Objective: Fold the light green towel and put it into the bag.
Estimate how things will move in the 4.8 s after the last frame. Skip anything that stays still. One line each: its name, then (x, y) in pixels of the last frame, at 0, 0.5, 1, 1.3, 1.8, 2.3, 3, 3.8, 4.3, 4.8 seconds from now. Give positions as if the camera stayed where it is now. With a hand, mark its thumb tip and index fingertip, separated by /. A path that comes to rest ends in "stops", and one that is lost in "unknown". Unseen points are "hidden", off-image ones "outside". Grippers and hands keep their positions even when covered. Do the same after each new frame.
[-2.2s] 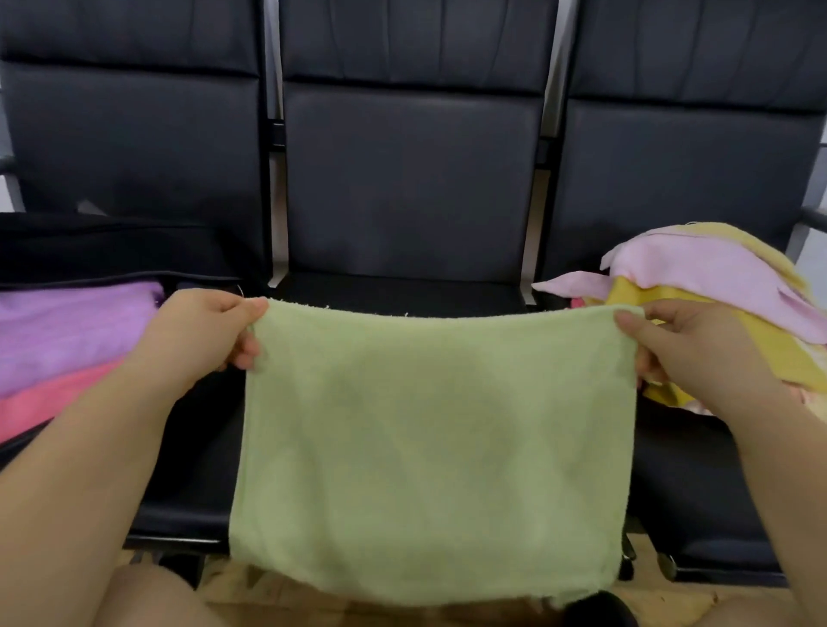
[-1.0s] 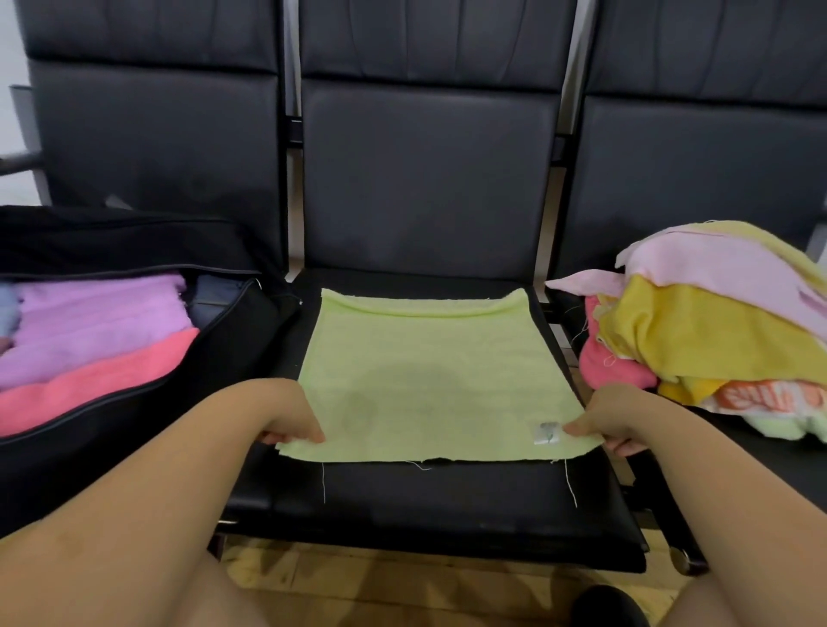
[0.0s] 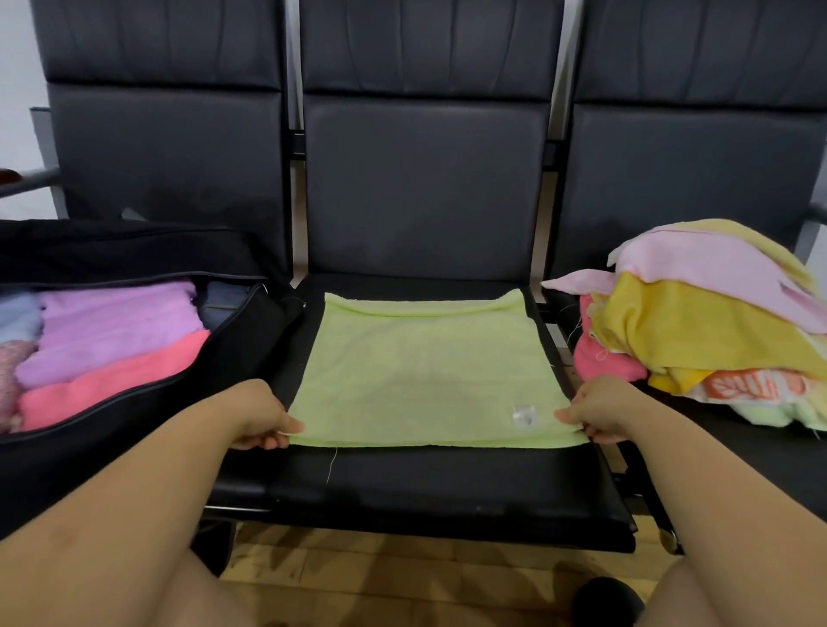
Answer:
light green towel: (429, 375) (430, 375) (427, 349) (430, 411) (437, 427) (433, 405) (427, 434) (417, 439) (430, 430) (498, 427)
left hand: (302, 432)/(284, 443) (299, 407)/(298, 426) (210, 245)/(236, 242) (161, 199)/(179, 184) (291, 280)/(305, 272) (285, 307)/(302, 309) (296, 513)/(296, 464) (275, 487)/(287, 442) (347, 349)/(348, 350) (488, 327)/(475, 342)
right hand: (554, 416)/(569, 418) (563, 427)/(565, 430) (662, 275)/(638, 268) (743, 190)/(751, 188) (580, 281)/(568, 264) (587, 303)/(569, 290) (552, 425)/(535, 421) (270, 469)/(296, 461) (442, 412)/(468, 416) (569, 406)/(578, 416)

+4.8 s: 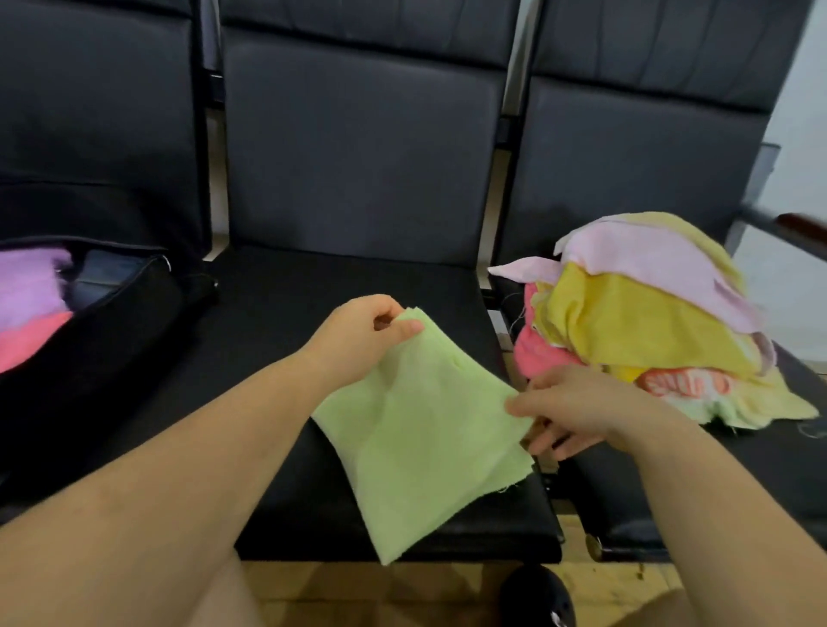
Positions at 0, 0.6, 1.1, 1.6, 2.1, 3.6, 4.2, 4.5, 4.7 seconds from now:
light green towel: (426, 433) (413, 447) (406, 448) (409, 409) (410, 396) (59, 431) outside outside outside
left hand: (421, 320)/(406, 336) (352, 415)/(321, 403) (352, 505)/(355, 453) (351, 371)/(333, 391) (363, 344)/(340, 353) (123, 374)/(62, 340) outside outside outside
right hand: (504, 410)/(513, 420) (467, 389)/(474, 350) (431, 525)/(434, 442) (456, 415)/(464, 412) (461, 374)/(472, 367) (179, 374)/(235, 390) outside outside outside

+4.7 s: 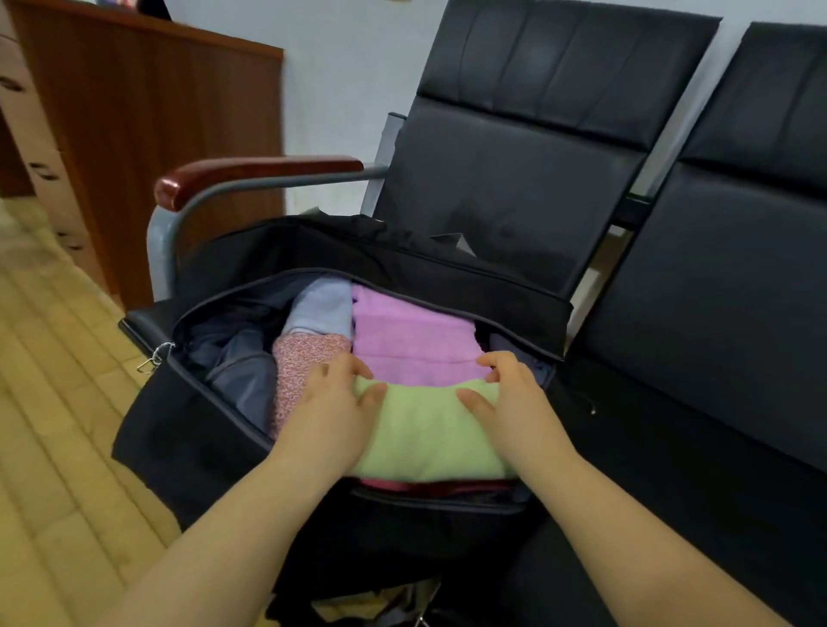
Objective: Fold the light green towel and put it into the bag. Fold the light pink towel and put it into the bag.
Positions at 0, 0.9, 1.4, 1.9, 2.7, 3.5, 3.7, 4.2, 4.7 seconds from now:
light green towel: (426, 432) (463, 445) (433, 437) stops
left hand: (380, 382)/(369, 373) (460, 403)/(421, 350) outside outside outside outside outside outside outside
right hand: (461, 389)/(477, 359) (495, 413)/(504, 367) outside outside outside outside outside outside outside

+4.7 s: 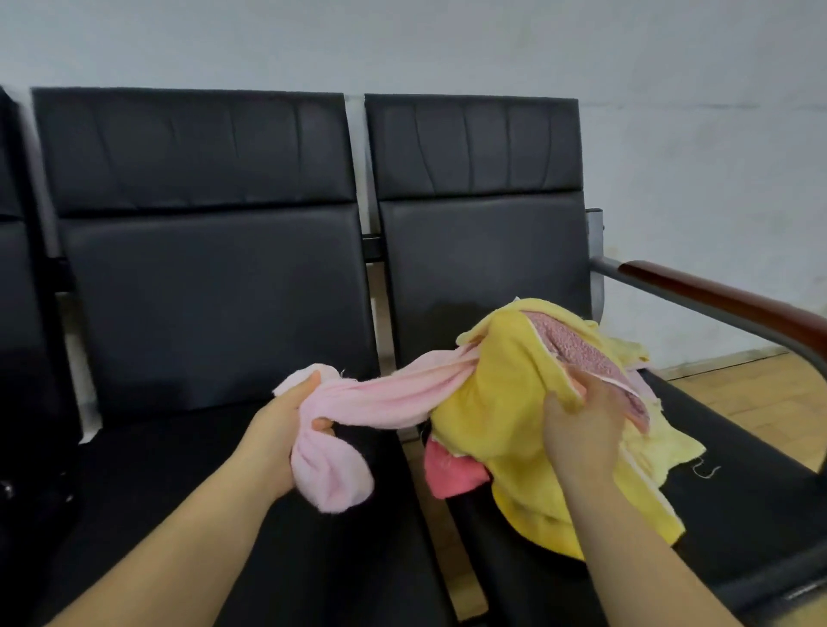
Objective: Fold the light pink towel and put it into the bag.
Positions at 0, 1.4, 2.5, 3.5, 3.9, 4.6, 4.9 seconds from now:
light pink towel: (349, 414) outside outside outside outside (296, 572) (300, 541)
dark yellow towel with white trim: (523, 427) (549, 400) stops
left hand: (323, 373)/(334, 390) outside outside outside (1, 615)/(34, 603) (202, 521)/(177, 481) (215, 478)/(193, 452)
right hand: (554, 390)/(566, 367) (285, 555)/(312, 578) outside (411, 600)/(447, 615) (368, 513)/(378, 483) (313, 481)/(335, 429) (319, 440)/(335, 414)

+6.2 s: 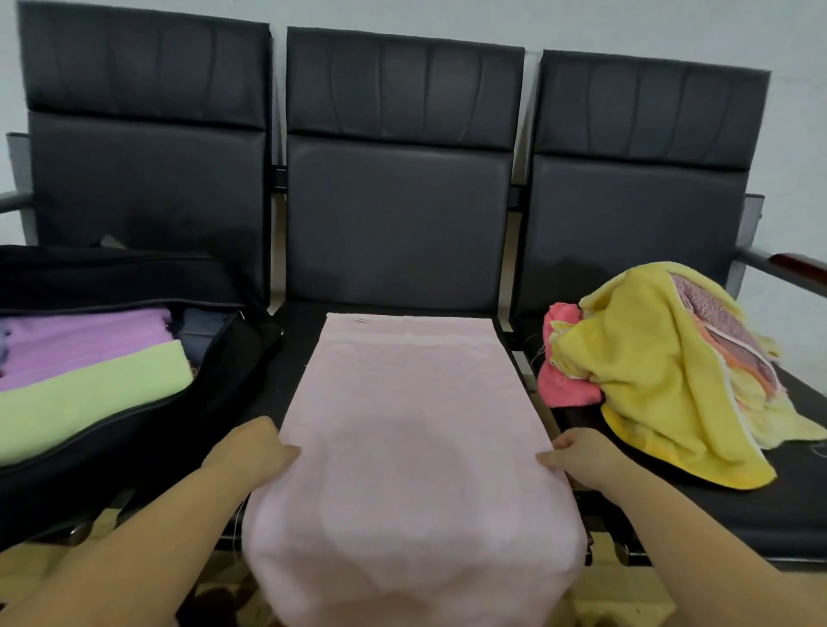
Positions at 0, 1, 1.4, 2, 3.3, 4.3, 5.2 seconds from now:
light pink towel: (413, 465) (412, 501) (413, 535) (417, 466) (411, 428) (415, 435) (414, 427)
left hand: (295, 446)/(268, 443) (261, 434)/(261, 442) (244, 381)/(258, 396) (277, 339)/(281, 352) (343, 437)/(310, 399) (288, 499)/(262, 514) (286, 487)/(252, 510)
right hand: (534, 459)/(546, 458) (558, 449)/(558, 466) (638, 414)/(579, 403) (547, 341)/(546, 359) (468, 453)/(480, 405) (567, 499)/(579, 504) (548, 506)/(566, 503)

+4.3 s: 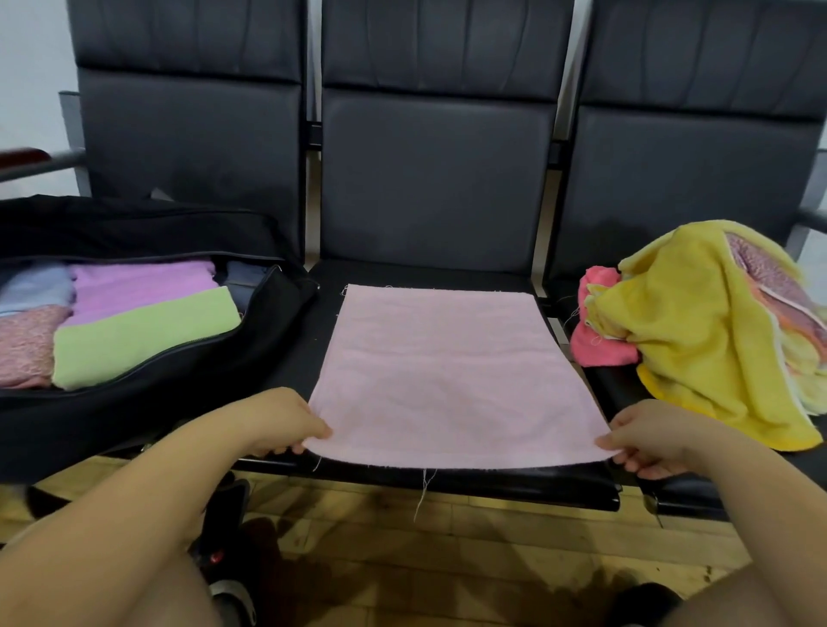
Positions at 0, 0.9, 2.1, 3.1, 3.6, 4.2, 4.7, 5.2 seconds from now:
light pink towel: (450, 380) (448, 374) (451, 371) (440, 377) (446, 397) (448, 431) (442, 386) (435, 367)
left hand: (330, 431)/(307, 441) (328, 422)/(298, 439) (238, 190)/(262, 197) (314, 249)/(325, 244) (305, 298)/(314, 301) (321, 417)/(316, 420) (391, 371)/(350, 339) (336, 405)/(330, 401)
right hand: (598, 448)/(610, 453) (578, 455)/(596, 452) (643, 211)/(641, 210) (574, 282)/(566, 270) (615, 322)/(595, 308) (569, 419)/(568, 397) (487, 384)/(510, 348) (356, 409)/(346, 397)

